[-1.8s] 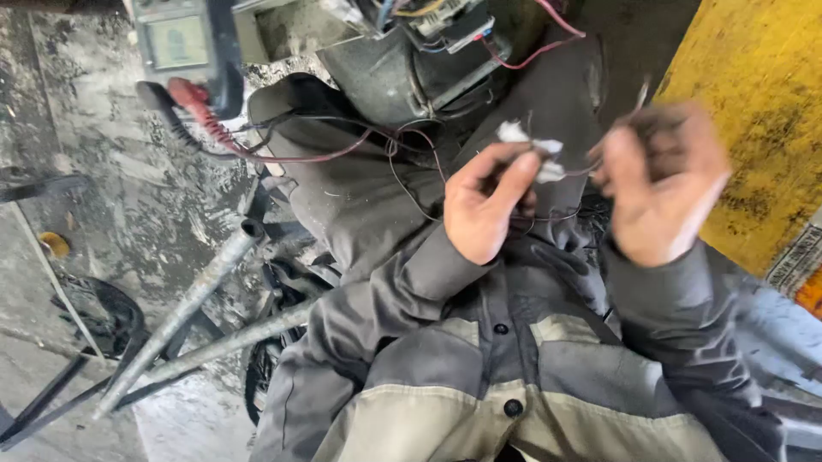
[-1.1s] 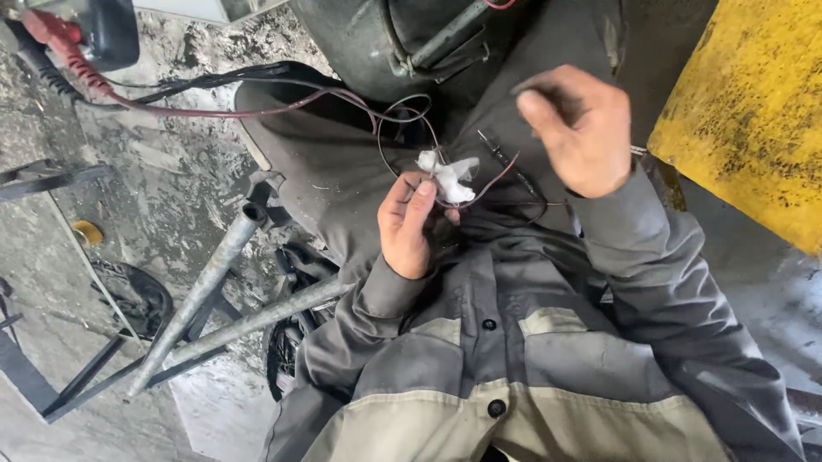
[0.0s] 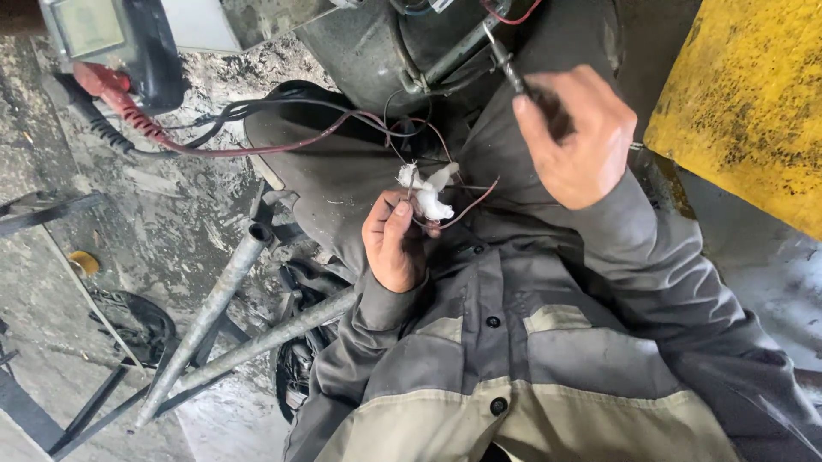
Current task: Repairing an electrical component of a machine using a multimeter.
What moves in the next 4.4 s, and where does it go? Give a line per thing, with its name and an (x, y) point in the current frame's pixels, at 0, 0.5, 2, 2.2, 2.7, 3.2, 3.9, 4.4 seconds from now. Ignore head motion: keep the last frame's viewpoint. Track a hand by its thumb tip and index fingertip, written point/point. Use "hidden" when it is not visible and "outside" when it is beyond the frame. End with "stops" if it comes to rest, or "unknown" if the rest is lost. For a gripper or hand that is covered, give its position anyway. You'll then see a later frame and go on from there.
black multimeter probe: (524, 90) (518, 53) (503, 46) (512, 53) (502, 42) (491, 39) (494, 53) (512, 35)
red test lead with white wrapping: (426, 194) (425, 193) (441, 189) (431, 188) (399, 190) (403, 187) (413, 191) (424, 189)
left hand: (401, 205)/(416, 206) (397, 206)/(413, 206) (414, 201)/(431, 200) (398, 201)/(416, 192) (365, 200)/(380, 204) (367, 196)/(383, 199) (380, 203)/(394, 211) (393, 198)/(405, 209)
right hand: (522, 99)/(532, 82) (524, 71)/(528, 58) (508, 61)/(513, 47) (517, 72)/(525, 59) (516, 67)/(519, 43) (498, 52)/(506, 37) (501, 72)/(511, 56) (518, 60)/(530, 43)

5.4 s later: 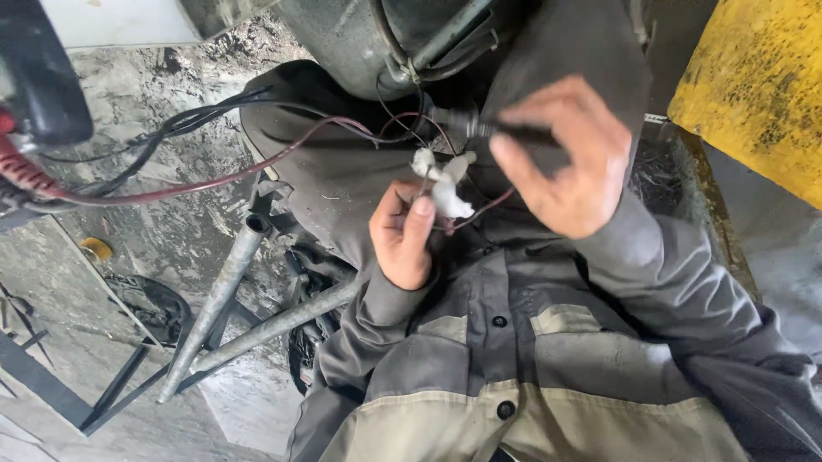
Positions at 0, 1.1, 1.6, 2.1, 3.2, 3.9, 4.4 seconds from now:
black multimeter probe: (503, 130) (434, 206) (434, 210) (438, 214) stops
red test lead with white wrapping: (444, 187) (412, 175) (411, 178) (419, 182) stops
left hand: (424, 203)/(431, 203) (411, 196)/(414, 199) (407, 198)/(414, 197) (414, 200)/(420, 205) stops
right hand: (497, 136)/(513, 113) (434, 53)/outside outside outside outside outside outside/(493, 2)

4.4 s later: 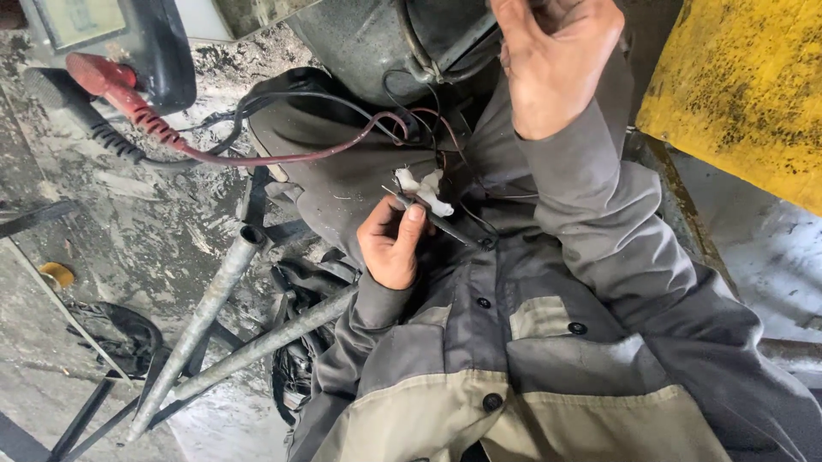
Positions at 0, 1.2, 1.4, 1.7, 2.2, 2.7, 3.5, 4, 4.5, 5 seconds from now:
right hand: outside/(506, 16) outside/(498, 18) outside/(507, 25) outside/(516, 2) outside/(510, 5) outside/(497, 13) outside/(521, 15) outside/(522, 34) outside/(504, 37) (524, 48)/(513, 43)

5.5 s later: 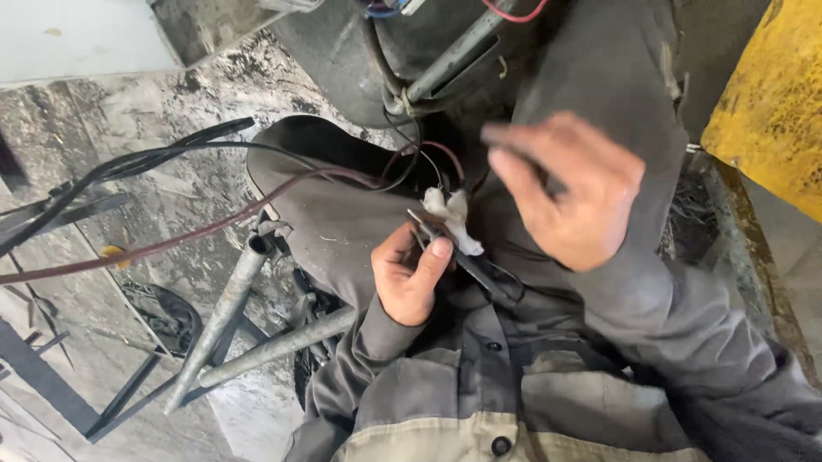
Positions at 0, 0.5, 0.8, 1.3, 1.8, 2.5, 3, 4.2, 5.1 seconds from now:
left hand: (445, 242)/(449, 242) (441, 237)/(446, 235) (444, 237)/(449, 237) (448, 232)/(454, 238) (443, 230)/(452, 233) (447, 225)/(452, 232) (443, 227)/(451, 235) (437, 228)/(446, 234) (436, 228)/(445, 230)
right hand: (490, 155)/(487, 129) (488, 81)/(480, 12) (481, 65)/outside (464, 39)/outside (476, 72)/(475, 4) (481, 52)/(494, 17) outside outside outside

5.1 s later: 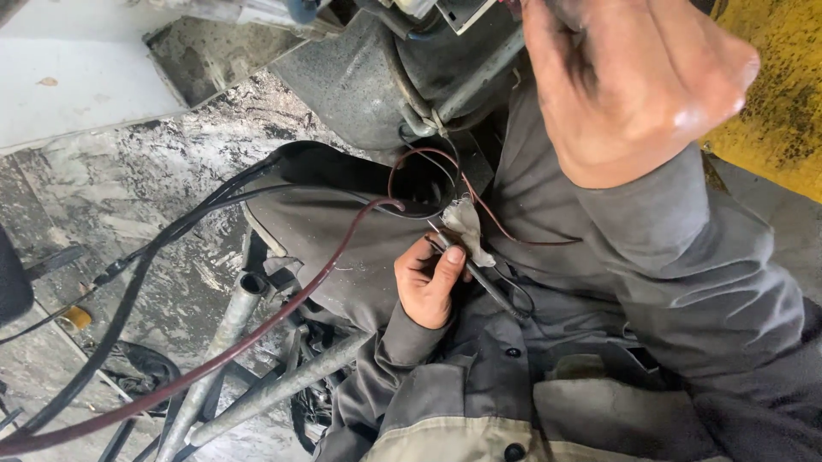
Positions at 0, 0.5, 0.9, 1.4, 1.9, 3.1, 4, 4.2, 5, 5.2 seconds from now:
right hand: (572, 27)/(573, 14) (565, 25)/(572, 22) (576, 33)/(579, 33) (546, 10)/(561, 45) outside/(576, 29) (550, 10)/outside outside/(547, 14) (552, 18)/outside (547, 34)/outside (558, 28)/outside

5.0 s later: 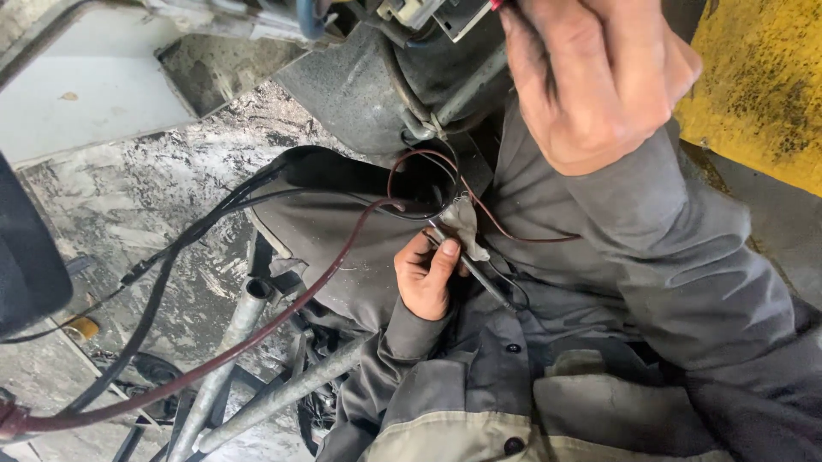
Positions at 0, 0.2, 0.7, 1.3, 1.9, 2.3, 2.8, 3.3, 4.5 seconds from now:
right hand: (530, 27)/outside (540, 20)/outside (544, 21)/outside (544, 25)/outside (532, 31)/outside (536, 22)/outside (548, 10)/outside outside outside

